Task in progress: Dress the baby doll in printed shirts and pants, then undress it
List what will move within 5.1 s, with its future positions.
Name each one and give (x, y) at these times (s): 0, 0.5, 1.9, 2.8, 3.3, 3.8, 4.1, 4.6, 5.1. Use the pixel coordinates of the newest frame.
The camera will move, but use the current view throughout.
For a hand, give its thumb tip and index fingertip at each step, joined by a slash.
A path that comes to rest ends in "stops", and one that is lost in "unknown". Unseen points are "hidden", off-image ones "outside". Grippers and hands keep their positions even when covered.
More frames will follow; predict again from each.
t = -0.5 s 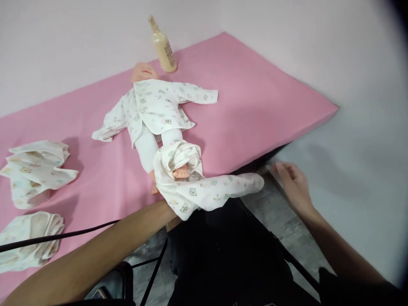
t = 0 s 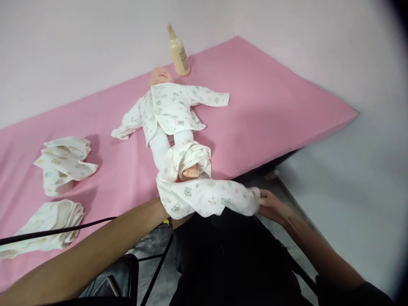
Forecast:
white printed baby pants: (196, 189) (192, 188) (191, 201) (190, 200) (187, 200) (183, 202) (184, 201) (177, 202) (176, 199)
right hand: (258, 201)/(253, 199) (260, 188)/(252, 181) (241, 233)/(217, 232) (225, 250)/(220, 239) (218, 230)/(210, 233) (217, 223)/(215, 241) (214, 215)/(217, 235) (200, 207)/(189, 198) (188, 216)/(186, 191)

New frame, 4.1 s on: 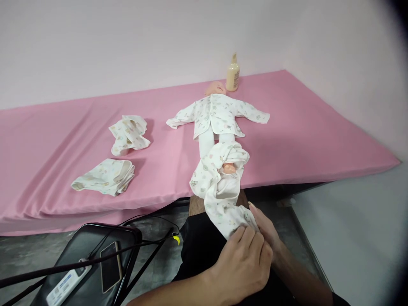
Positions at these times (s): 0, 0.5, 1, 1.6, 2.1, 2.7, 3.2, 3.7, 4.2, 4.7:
white printed baby pants: (221, 187) (221, 184) (221, 180) (222, 179) (219, 177) (216, 176) (218, 176) (218, 175) (224, 176) (227, 176)
left hand: (264, 251)/(263, 251) (210, 199)/(203, 187) (217, 188)/(213, 197) (215, 188)/(209, 181) (229, 208)/(221, 197) (233, 215)/(238, 212) (189, 186)/(189, 180) (199, 177)/(199, 174) (199, 172)/(201, 164) (212, 147)/(205, 146)
right hand: (249, 203)/(247, 221) (241, 192)/(230, 184) (230, 195)/(229, 178) (229, 192)/(225, 174) (228, 190)/(227, 175) (223, 204)/(217, 193) (220, 183)/(214, 174) (217, 181)/(211, 167) (215, 175)/(212, 170) (217, 179)/(217, 170)

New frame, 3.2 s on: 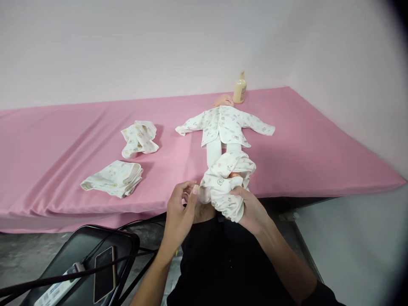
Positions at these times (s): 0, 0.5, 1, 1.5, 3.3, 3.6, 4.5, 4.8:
white printed baby pants: (226, 184) (226, 183) (233, 184) (235, 184) (230, 168) (227, 169) stops
left hand: (199, 192)/(198, 186) (209, 184)/(207, 181) (208, 179)/(210, 172) (221, 155)/(213, 154) (214, 182)/(209, 180) (207, 175)/(205, 177) (213, 174)/(211, 170) (214, 171)/(213, 166)
right hand: (228, 191)/(222, 182) (226, 189)/(220, 175) (224, 183)/(220, 177) (226, 187)/(225, 179) (220, 178)/(220, 164) (227, 211)/(223, 189) (232, 178)/(225, 170) (233, 178)/(225, 164)

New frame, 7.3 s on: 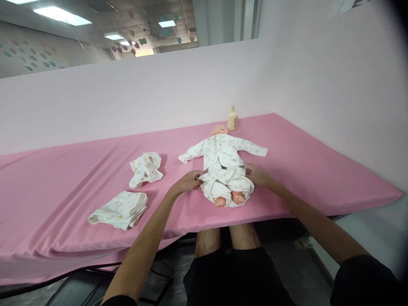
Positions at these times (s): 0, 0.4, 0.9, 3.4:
white printed baby pants: (227, 184) (227, 183) (227, 180) (221, 168)
left hand: (204, 183)/(205, 182) (207, 179)/(208, 175) (209, 174)/(209, 172) (209, 139)/(213, 138)
right hand: (241, 177)/(246, 177) (245, 174)/(241, 174) (241, 176)/(235, 170) (218, 140)/(218, 140)

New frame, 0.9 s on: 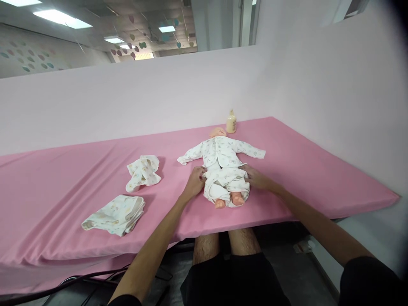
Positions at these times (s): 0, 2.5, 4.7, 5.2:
white printed baby pants: (226, 184) (220, 171) (227, 174) (224, 172)
left hand: (208, 177)/(208, 175) (208, 142)/(212, 141) unknown
right hand: (240, 179)/(235, 173) (217, 143)/(217, 143) (240, 152)/(245, 155) (228, 147)/(227, 145)

